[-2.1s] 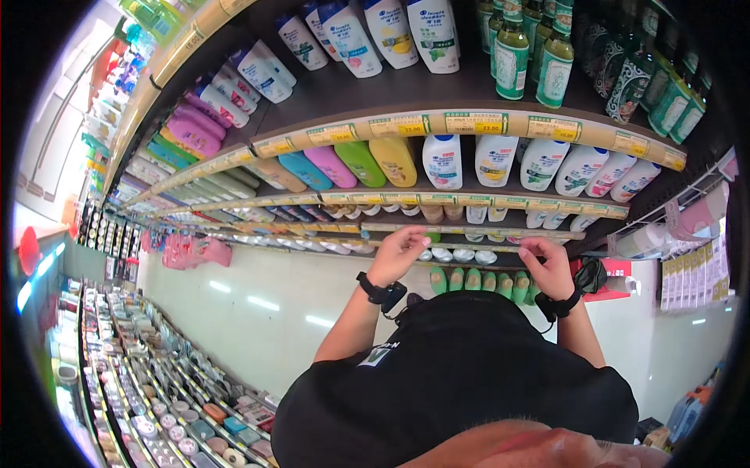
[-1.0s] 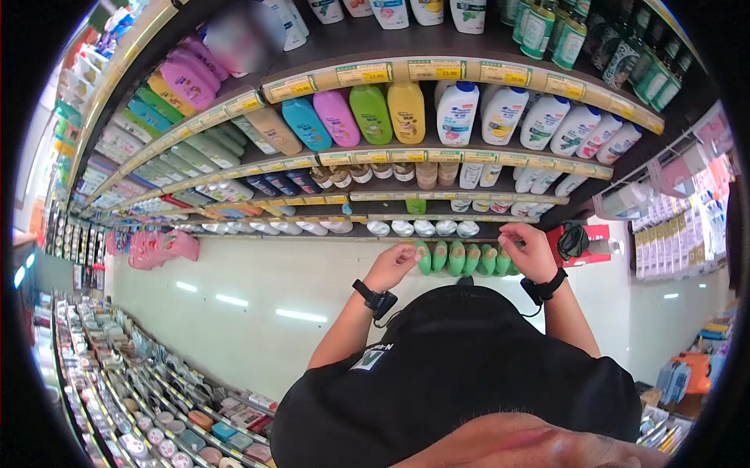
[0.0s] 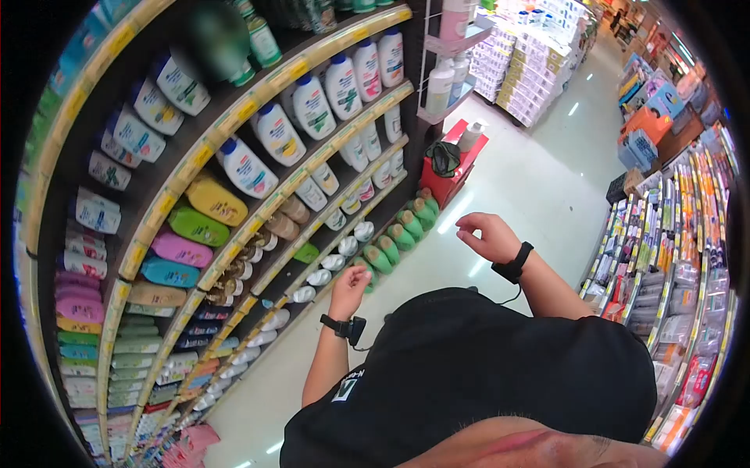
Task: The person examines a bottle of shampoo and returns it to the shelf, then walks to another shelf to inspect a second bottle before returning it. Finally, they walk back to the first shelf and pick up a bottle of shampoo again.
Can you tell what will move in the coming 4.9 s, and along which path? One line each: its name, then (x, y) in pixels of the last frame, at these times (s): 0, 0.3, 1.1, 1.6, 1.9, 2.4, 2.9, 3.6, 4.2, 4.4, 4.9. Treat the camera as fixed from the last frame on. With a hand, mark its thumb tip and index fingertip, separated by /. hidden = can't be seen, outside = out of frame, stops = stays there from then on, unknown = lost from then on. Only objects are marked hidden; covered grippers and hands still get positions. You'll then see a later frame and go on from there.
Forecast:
left hand: (368, 275)/(366, 269) (376, 238)/(379, 238) (514, 215)/(510, 210) (536, 199)/(533, 194) (542, 185)/(539, 182) (534, 148)/(531, 148) (526, 127)/(524, 128) (551, 126)/(546, 128) (572, 126)/(566, 126) (573, 120)/(567, 120) (568, 107)/(564, 108)
right hand: (462, 234)/(460, 227) (500, 227)/(498, 221) (572, 222)/(570, 219) (588, 228)/(586, 224) (588, 218)/(587, 215) (579, 169)/(578, 168) (571, 154)/(572, 154) (598, 144)/(598, 144) (608, 153)/(607, 153) (606, 147)/(605, 148) (601, 124)/(600, 124)

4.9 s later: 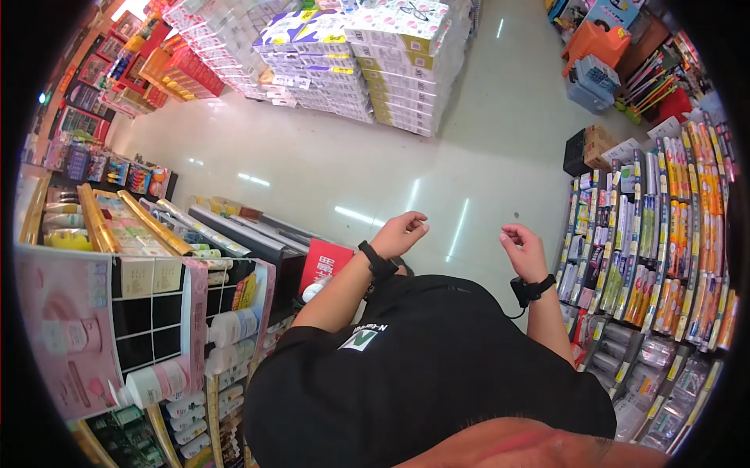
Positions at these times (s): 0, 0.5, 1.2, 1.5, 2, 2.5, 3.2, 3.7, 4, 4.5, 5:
left hand: (426, 228)/(424, 219) (388, 192)/(388, 188) (367, 165)/(368, 167) (372, 130)/(372, 131) (400, 112)/(398, 115) (415, 91)/(410, 94) (397, 55)/(396, 57) (366, 56)/(367, 60) (364, 36)/(368, 40) (374, 18)/(376, 22) (385, 8)/(387, 13)
right hand: (502, 237)/(502, 230) (469, 190)/(472, 184) (447, 145)/(449, 140) (452, 108)/(453, 105) (470, 87)/(469, 85) (483, 84)/(482, 83) (461, 56)/(462, 56) (424, 37)/(426, 36) (420, 21)/(422, 20) outside outside

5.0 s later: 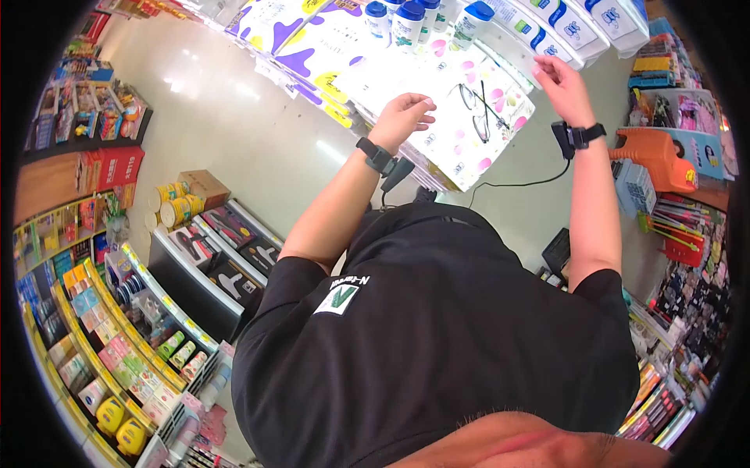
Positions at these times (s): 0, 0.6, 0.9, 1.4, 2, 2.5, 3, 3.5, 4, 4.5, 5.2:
white shampoo bottle with blue cap: (471, 25) (471, 21) (473, 23) (513, 52) (483, 126) (408, 167) (396, 186) (411, 205) (397, 244) (371, 275) (331, 354)
left hand: (429, 102)/(430, 103) (427, 92)/(428, 94) (438, 82)/(438, 85) (457, 93)/(459, 96) (450, 162)/(465, 148) (379, 196)/(398, 179) (379, 211)/(390, 192) (401, 228)/(407, 208) (394, 269)/(396, 247) (373, 298)/(372, 277) (337, 373)/(332, 359)
right hand: (535, 70)/(534, 60) (483, 19)/(479, 5) (478, 17)/(479, 4) (531, 51)/(533, 29) (503, 124)/(505, 91) (411, 182)/(413, 154) (402, 221)/(402, 193) (437, 257)/(434, 239) (427, 293)/(418, 281) (392, 324)/(377, 318) (336, 402)/(321, 403)

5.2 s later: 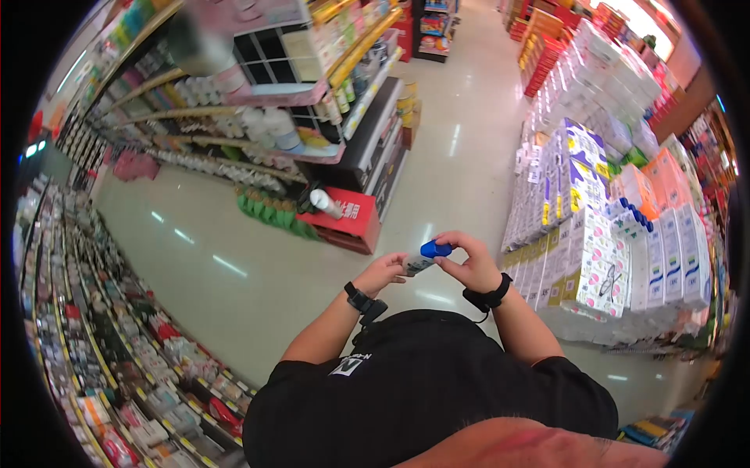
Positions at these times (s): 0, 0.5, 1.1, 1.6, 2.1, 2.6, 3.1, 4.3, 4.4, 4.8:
white shampoo bottle with blue cap: (424, 257) (357, 269) (300, 281) (263, 262) (256, 247) (246, 244) (208, 261) (177, 239) (178, 233) (176, 219)
left hand: (405, 269)/(414, 260) (346, 284)/(355, 271) (307, 300)/(307, 284) (282, 280)/(278, 269) (273, 266)/(270, 258) (262, 263)/(262, 254) (224, 278)/(228, 269) (190, 260)/(193, 250) (190, 254)/(193, 244) (188, 235)/(192, 229)
right hand: (438, 262)/(439, 243) (361, 272)/(357, 253) (293, 278)/(286, 263) (257, 256)/(245, 247) (249, 238)/(239, 230) (236, 236)/(230, 228) (192, 257)/(188, 248) (165, 231)/(163, 225) (166, 224)/(164, 218) (163, 210)/(158, 205)

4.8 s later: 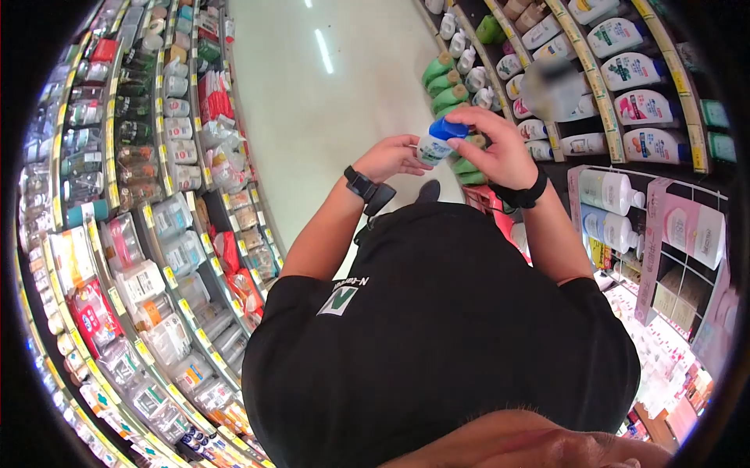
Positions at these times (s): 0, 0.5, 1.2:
white shampoo bottle with blue cap: (438, 142) (453, 123) (417, 80)
left hand: (416, 154)/(427, 147) (425, 110)/(441, 121) (399, 80)/(415, 93)
right hand: (457, 142)/(454, 118) (482, 130)/(474, 106) (429, 73)/(423, 51)

